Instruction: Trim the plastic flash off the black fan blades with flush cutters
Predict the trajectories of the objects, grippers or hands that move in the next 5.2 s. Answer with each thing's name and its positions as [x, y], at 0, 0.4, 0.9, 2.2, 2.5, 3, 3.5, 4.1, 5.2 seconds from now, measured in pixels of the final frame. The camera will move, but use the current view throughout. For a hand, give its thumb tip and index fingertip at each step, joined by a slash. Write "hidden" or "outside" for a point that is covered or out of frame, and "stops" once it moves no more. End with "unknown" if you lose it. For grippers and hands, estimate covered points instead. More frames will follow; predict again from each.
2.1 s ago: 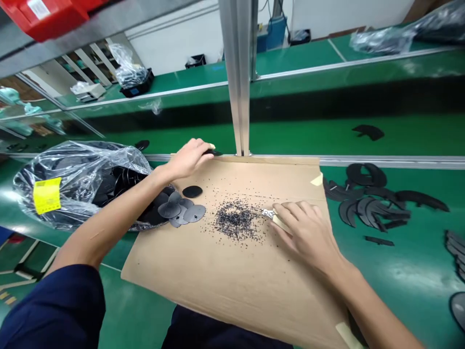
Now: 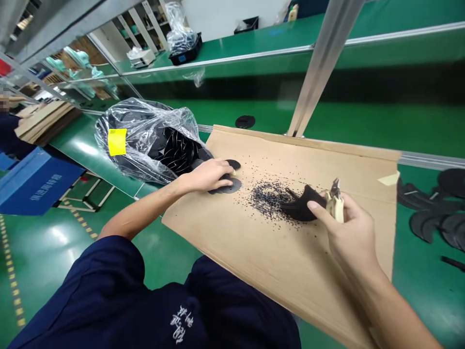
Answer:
flush cutters with yellow handles: [336, 202] [323, 201] [315, 209] [313, 214] [314, 216] [301, 223] [302, 227] [301, 230] [295, 221]
curved black plastic blade: [304, 205] [292, 210] [282, 225] [277, 226] [276, 226] [274, 227] [280, 236] [277, 241] [266, 226]
black oval plastic disc: [231, 185] [244, 185] [275, 204] [276, 212] [277, 213] [273, 217] [276, 223] [274, 227] [267, 215]
left hand: [232, 182]/[232, 176] [243, 184]/[242, 184] [277, 206]/[291, 194] [278, 205]/[269, 201] [279, 206]/[278, 205] [281, 218]/[287, 206] [279, 219]/[290, 206] [278, 218]/[286, 213] [278, 217]/[279, 207]
right hand: [306, 197]/[316, 199] [297, 200]/[307, 197] [293, 208]/[298, 207] [289, 210]/[297, 211] [289, 211]/[296, 211] [289, 216]/[290, 213] [284, 220]/[286, 218] [283, 223]/[285, 221] [290, 218]/[286, 209]

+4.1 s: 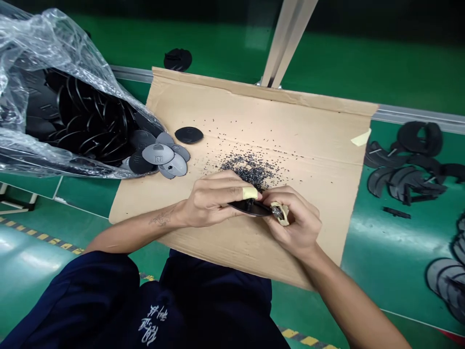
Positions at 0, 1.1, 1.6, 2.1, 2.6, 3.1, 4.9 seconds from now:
flush cutters with yellow handles: [280, 213] [272, 199] [273, 201] [278, 203] [279, 190] [280, 211] [277, 192]
curved black plastic blade: [252, 207] [242, 194] [239, 198] [242, 199] [236, 189] [242, 191] hidden
black oval plastic disc: [249, 208] [239, 195] [237, 199] [239, 202] [234, 191] [240, 191] hidden
left hand: [253, 206]/[264, 199] [253, 202]/[254, 189] [253, 205]/[254, 192] [256, 209]/[257, 196] [251, 192]/[258, 182] [245, 190]/[254, 184] unknown
right hand: [259, 205]/[261, 205] [267, 196]/[263, 186] [268, 195]/[265, 189] [274, 194]/[269, 193] [283, 186]/[277, 180] [272, 200]/[269, 200] [280, 193]/[283, 188]

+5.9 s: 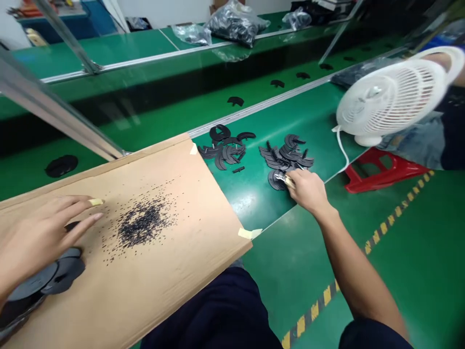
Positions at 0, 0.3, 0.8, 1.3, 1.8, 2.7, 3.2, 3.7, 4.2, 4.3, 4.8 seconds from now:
flush cutters with yellow handles: [286, 179] [255, 179] [124, 209] [147, 192] [147, 200] [145, 207] [149, 209] [148, 215] [146, 218] stops
curved black plastic blade: [277, 180] [238, 178] [98, 222] [129, 207] [132, 213] [128, 219] [125, 222] [123, 228] [124, 230] stops
black oval plastic disc: [73, 227] [73, 227] [73, 227] [60, 216] [110, 219] [131, 218] [134, 224] [134, 229] [136, 232] stops
left hand: [94, 211]/[101, 205] [129, 237]/[135, 225] [94, 228]/[110, 221] [61, 223]/[58, 214] [95, 211]/[95, 199] [115, 215]/[116, 208] [124, 227]/[122, 215] [119, 231]/[114, 218] [118, 232]/[116, 220] [118, 233]/[118, 222] [125, 236]/[119, 223]
right hand: [290, 180]/[285, 180] [242, 181]/[246, 179] [94, 225]/[121, 213] [125, 203]/[145, 201] [125, 211]/[146, 210] [121, 220]/[141, 216] [130, 218]/[136, 213] [137, 222]/[130, 221] [135, 225]/[130, 224] [136, 225]/[131, 225] [131, 228]/[131, 228]

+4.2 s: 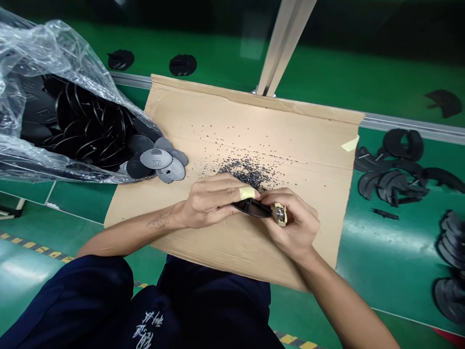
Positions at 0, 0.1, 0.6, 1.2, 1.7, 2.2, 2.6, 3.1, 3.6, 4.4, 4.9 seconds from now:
flush cutters with yellow handles: [280, 214] [278, 215] [280, 216] [280, 210] [269, 240] [282, 218] [271, 203] [270, 203] [271, 199] [283, 201] [274, 198]
curved black plastic blade: [253, 207] [252, 209] [250, 208] [241, 200] [242, 214] [247, 196] [244, 197] [245, 198] [246, 201] [248, 190] [252, 196]
black oval plastic disc: [251, 209] [250, 211] [247, 210] [239, 201] [239, 217] [244, 198] [242, 200] [242, 201] [243, 203] [246, 192] [250, 199]
left hand: [250, 207]/[262, 198] [248, 206]/[261, 200] [254, 217]/[262, 202] [250, 209]/[251, 195] [248, 214]/[248, 211] [249, 214]/[260, 195] [247, 200]/[257, 194] [247, 205]/[257, 196] [249, 202]/[259, 195] [235, 185]/[251, 182] [245, 193]/[256, 188]
right hand: [257, 205]/[261, 205] [258, 205]/[260, 206] [255, 207]/[258, 209] [255, 207]/[260, 200] [259, 218]/[254, 221] [261, 206]/[262, 206] [266, 196]/[263, 191] [266, 195]/[261, 191] [277, 190]/[270, 191] [264, 207]/[275, 180] [272, 196]/[270, 178]

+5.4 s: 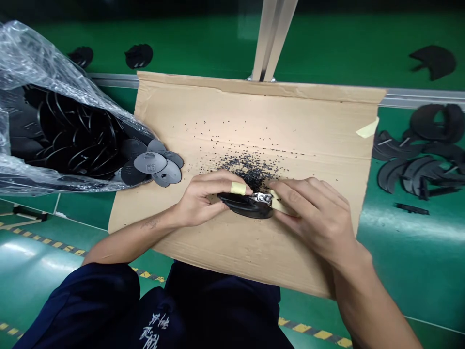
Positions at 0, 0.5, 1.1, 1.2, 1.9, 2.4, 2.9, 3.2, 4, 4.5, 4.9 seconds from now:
flush cutters with yellow handles: [271, 200] [270, 203] [288, 194] [298, 194] [276, 201] [343, 200] [345, 202] [313, 170] [293, 192] [284, 195] [277, 203]
curved black plastic blade: [246, 204] [246, 203] [209, 46] [210, 55] [263, 47] [263, 47] hidden hidden hidden hidden hidden
black oval plastic disc: [244, 207] [244, 205] [208, 49] [209, 58] [262, 50] [262, 50] hidden hidden hidden hidden hidden
curved black plastic blade: [434, 61] [434, 61] [434, 61] [434, 61] [434, 61] [385, 85] [290, 186] [270, 171] [256, 194] [249, 195] [248, 201]
black oval plastic disc: hidden hidden hidden hidden hidden hidden hidden [163, 159] [237, 190] [241, 194] [242, 205]
left hand: [242, 198]/[253, 192] [245, 203]/[252, 195] [208, 59]/[211, 37] [211, 61]/[215, 43] [422, 93]/[415, 91] [418, 72]/[400, 74] [190, 157]/[194, 157] [167, 156]/[169, 156] [239, 181]/[237, 179] [236, 180]/[237, 180] [241, 196]/[245, 188]
right hand: [273, 200]/[265, 187] [269, 203]/[262, 190] [293, 194]/[285, 182] [299, 193]/[291, 179] [292, 202]/[281, 193] [344, 195]/[349, 176] [291, 195]/[302, 185] [265, 172]/[279, 163] [254, 195]/[267, 187] [245, 196]/[259, 191] [245, 199]/[256, 197]

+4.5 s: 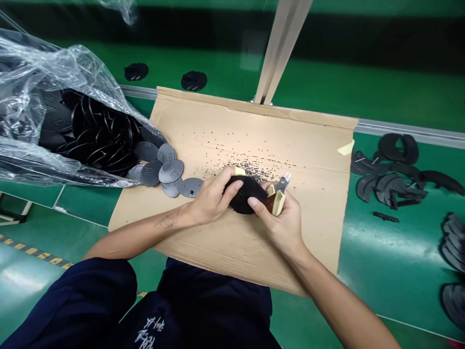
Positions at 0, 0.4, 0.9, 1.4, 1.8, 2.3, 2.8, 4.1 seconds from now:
flush cutters with yellow handles: [280, 195] [274, 201] [276, 208] [273, 210] [279, 196] [262, 202] [261, 205] [289, 199]
curved black plastic blade: [249, 197] [248, 202] [243, 197] [244, 201] [229, 191] [234, 199] [234, 202] [238, 194]
black oval plastic disc: [243, 193] [244, 203] [240, 199] [241, 202] [226, 192] [232, 199] [232, 203] [236, 196]
left hand: [241, 181]/[241, 182] [244, 195]/[247, 189] [247, 200]/[253, 186] [244, 205]/[253, 192] [241, 200]/[241, 188] [242, 206]/[245, 195] [244, 210]/[245, 199] [231, 191]/[245, 186]
right hand: [248, 194]/[259, 192] [247, 196]/[256, 197] [250, 200]/[253, 197] [248, 203]/[250, 202] [267, 191]/[263, 182] [261, 195]/[257, 189] [264, 194]/[258, 195] [274, 192]/[268, 188]

